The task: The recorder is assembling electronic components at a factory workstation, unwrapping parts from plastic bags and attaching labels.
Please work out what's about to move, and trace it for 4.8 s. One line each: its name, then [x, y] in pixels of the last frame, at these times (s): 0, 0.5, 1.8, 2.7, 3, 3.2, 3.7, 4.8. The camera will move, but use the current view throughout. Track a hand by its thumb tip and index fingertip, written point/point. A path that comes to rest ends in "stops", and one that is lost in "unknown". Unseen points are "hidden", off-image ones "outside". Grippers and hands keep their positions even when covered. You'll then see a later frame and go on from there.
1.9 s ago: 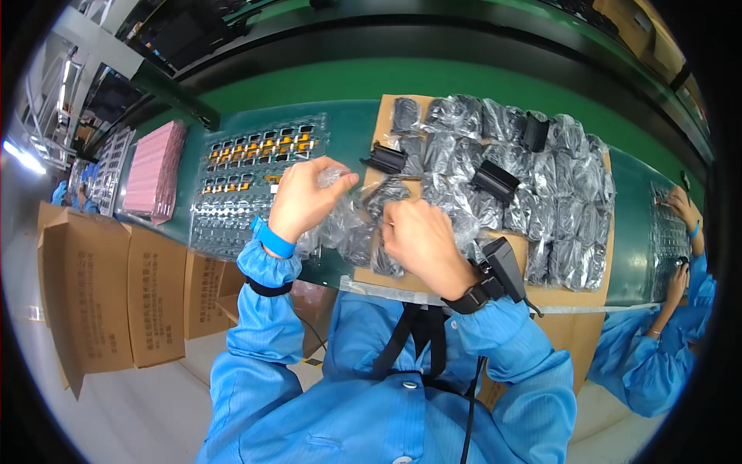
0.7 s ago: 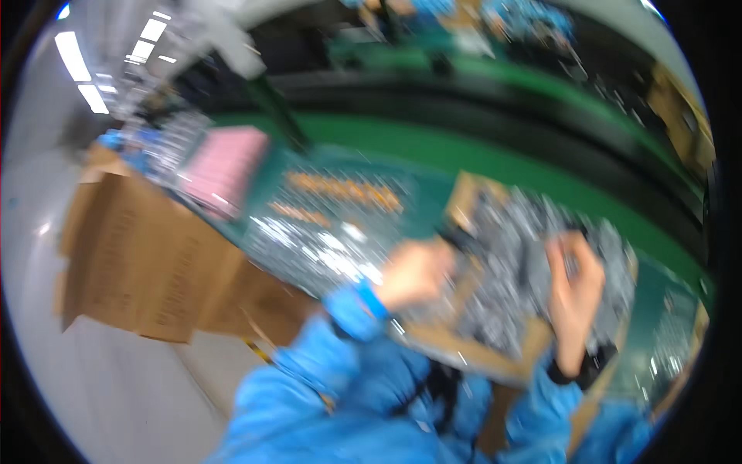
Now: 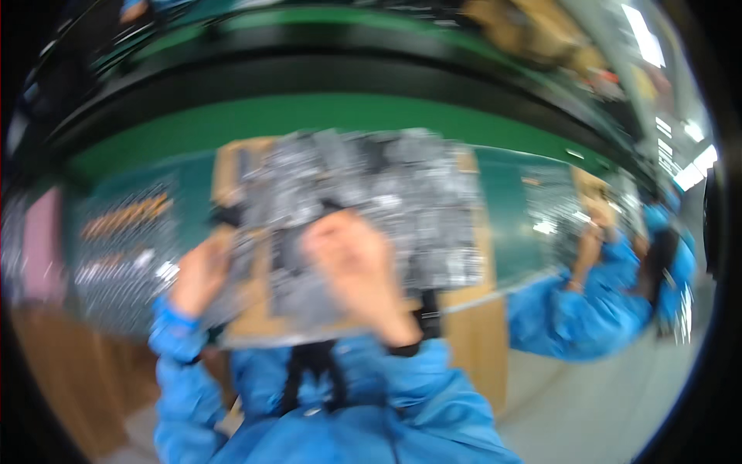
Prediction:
bunch of crumpled clear plastic bags: [226, 296] hidden [211, 295] [200, 294] [185, 277] [177, 283] [212, 257] [140, 369]
clear plastic bag: [311, 290] [303, 296] [284, 324] [267, 298] [258, 303] [251, 292] hidden hidden
black plastic housing: [283, 232] [284, 248] stops
black plastic housing: [238, 251] [238, 251] [213, 239] [249, 271] stops
left hand: [224, 256]/[220, 250] [212, 251]/[206, 244] [197, 253]/[195, 244] [191, 264]/[188, 256] [151, 256]/[161, 295] [127, 266]/[150, 312] [188, 262]/[205, 241] [191, 342]/[175, 329]
right hand: [312, 242]/[313, 244] [296, 241]/[299, 242] [249, 283]/[245, 229] [250, 253]/[256, 257] [246, 250]/[255, 259] [250, 245]/[259, 255] [203, 271]/[210, 275] outside

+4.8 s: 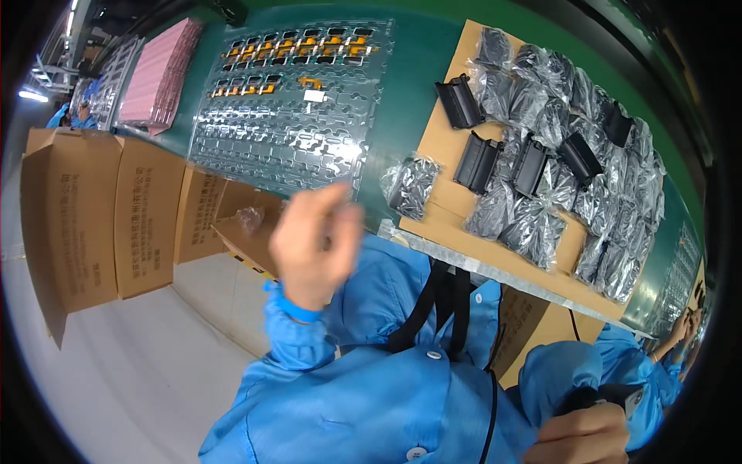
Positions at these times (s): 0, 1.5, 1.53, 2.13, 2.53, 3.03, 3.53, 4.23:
black plastic housing: [413, 187] [419, 119] [407, 128] [399, 120] stops
clear plastic bag: [409, 186] [457, 138] [456, 132] [453, 167] [472, 209] [451, 221] [479, 213] [531, 197]
black plastic housing: [490, 211] [490, 211] [490, 211] [523, 213] [509, 211] [484, 216] [532, 205] [637, 186]
clear plastic bag: [490, 211] [490, 211] [490, 211] [527, 215] [514, 216] [487, 225] [550, 207] [642, 206]
left hand: [347, 210]/[334, 186] [402, 117]/[394, 114] [398, 111]/[390, 107] [467, 164]/[470, 141] [501, 213]/[497, 171] [472, 217]/[471, 208] [517, 201]/[524, 195] [546, 183]/[549, 177]
right hand: outside [466, 250]/[486, 220] [468, 249]/[494, 210] [547, 242]/[549, 228] [520, 241]/[514, 224] [493, 249]/[492, 225] [521, 248]/[534, 228] [641, 213]/[647, 200]

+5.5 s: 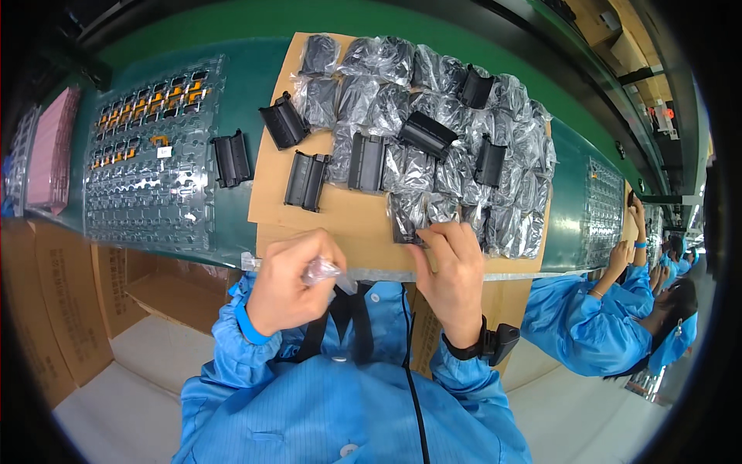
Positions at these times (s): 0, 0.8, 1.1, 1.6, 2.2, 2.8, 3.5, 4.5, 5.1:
clear plastic bag: [322, 273] [342, 227] hidden hidden hidden [295, 232] [276, 247] hidden hidden
black plastic housing: [407, 218] [412, 239] [389, 214] [407, 232] [402, 202] [531, 112] [534, 158] stops
clear plastic bag: [407, 218] [418, 239] [389, 221] [414, 241] [397, 207] [524, 128] [298, 222] hidden hidden
orange flex cable with white label: [161, 146] [161, 146] [161, 146] [161, 146] [161, 146] [161, 146] [161, 146] [163, 145] [184, 212]
left hand: [321, 269]/[317, 268] [380, 211]/[373, 206] [370, 195]/[364, 193] [397, 289]/[406, 281] [381, 226]/[373, 217] [321, 199]/[316, 202] [279, 287]/[282, 261] [166, 145]/[158, 130] [170, 219]/[171, 201]
right hand: [418, 248]/[425, 233] [456, 238]/[456, 230] [452, 228]/[454, 221] [453, 207]/[384, 220] [420, 219]/[426, 185] [563, 133]/[565, 129] [303, 285]/[308, 270] [230, 194]/[227, 173] [202, 207]/[200, 194]

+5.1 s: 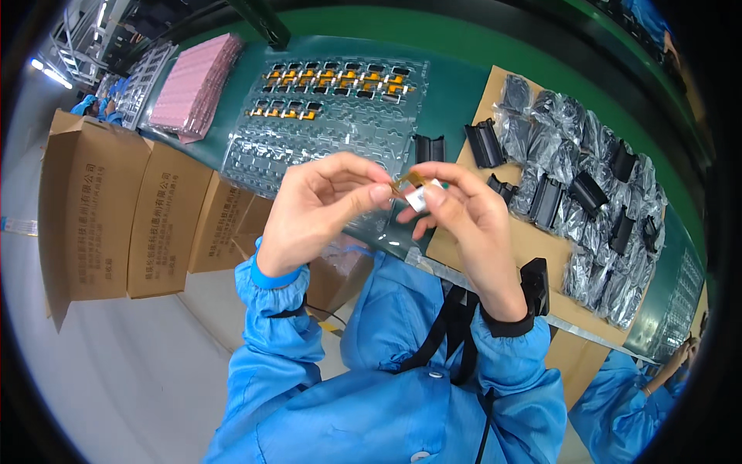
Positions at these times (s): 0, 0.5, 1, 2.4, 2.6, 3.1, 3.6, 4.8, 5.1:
black plastic housing: [502, 188] [502, 188] [502, 188] [502, 188] [502, 188] [502, 188] [502, 188] [476, 229] [477, 228]
orange flex cable with white label: [415, 190] [464, 213] [507, 257] hidden hidden hidden hidden hidden hidden
orange flex cable with white label: hidden hidden hidden hidden hidden hidden hidden [424, 193] [468, 300]
left hand: [381, 191]/[384, 176] [426, 235]/[435, 202] [423, 224]/[434, 189] [353, 288]/[358, 277] [347, 254]/[348, 245] [368, 137]/[366, 127] [288, 110]/[285, 106] [405, 204]/[404, 189] [445, 299]/[462, 304]
right hand: [428, 192]/[417, 180] [472, 218]/[448, 220] [529, 260]/[525, 241] unknown

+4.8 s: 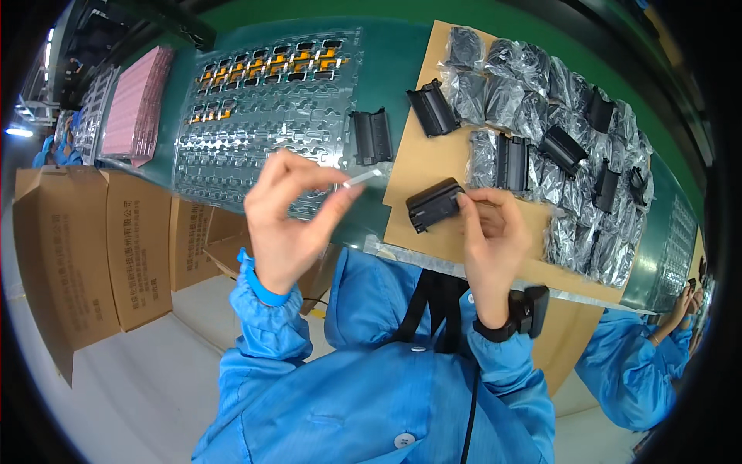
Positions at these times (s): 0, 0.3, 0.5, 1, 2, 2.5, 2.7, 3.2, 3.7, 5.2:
orange flex cable with white label: [363, 177] [430, 289] [433, 293] [454, 255] [453, 293] [478, 262] [470, 263] hidden hidden hidden
left hand: [344, 192]/[338, 178] [406, 290]/[422, 297] [422, 294]/[433, 301] [440, 256]/[444, 247] [285, 276]/[277, 266] outside outside [549, 454]/[559, 443] [544, 418]/[548, 406] [559, 412]/[576, 397]
right hand: [462, 203]/[469, 200] [441, 259]/[427, 258] [433, 277]/[421, 276] [465, 240]/[453, 235] [459, 279]/[455, 280] [489, 246]/[480, 247] [478, 250]/[474, 251] [581, 395]/[575, 391] [426, 310]/[421, 303] [495, 285]/[488, 281]

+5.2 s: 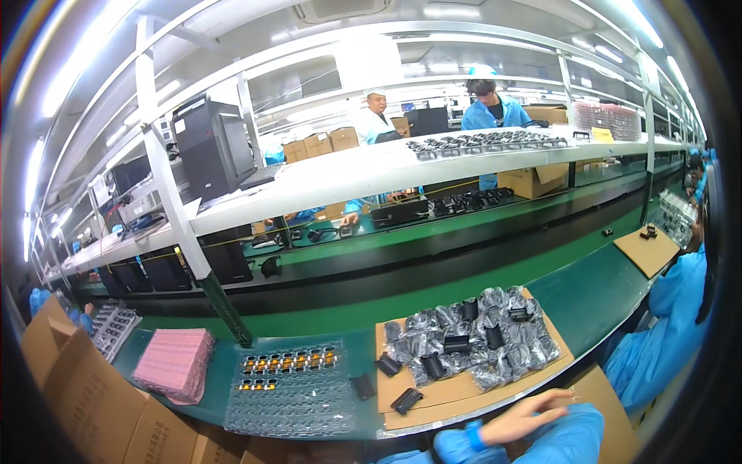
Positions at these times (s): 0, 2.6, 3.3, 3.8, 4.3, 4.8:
black plastic housing: [406, 400] [409, 394] [419, 397] stops
left hand: [560, 417]/[572, 405] [406, 416]/[395, 406] [415, 424]/[413, 410] [418, 424]/[416, 410] [413, 421]/[399, 410] [414, 423]/[403, 414]
right hand: [478, 431]/[475, 434] [433, 415]/[431, 414] [429, 413]/[427, 417] [427, 416]/[427, 419] [422, 415]/[429, 404] [420, 416]/[419, 409]

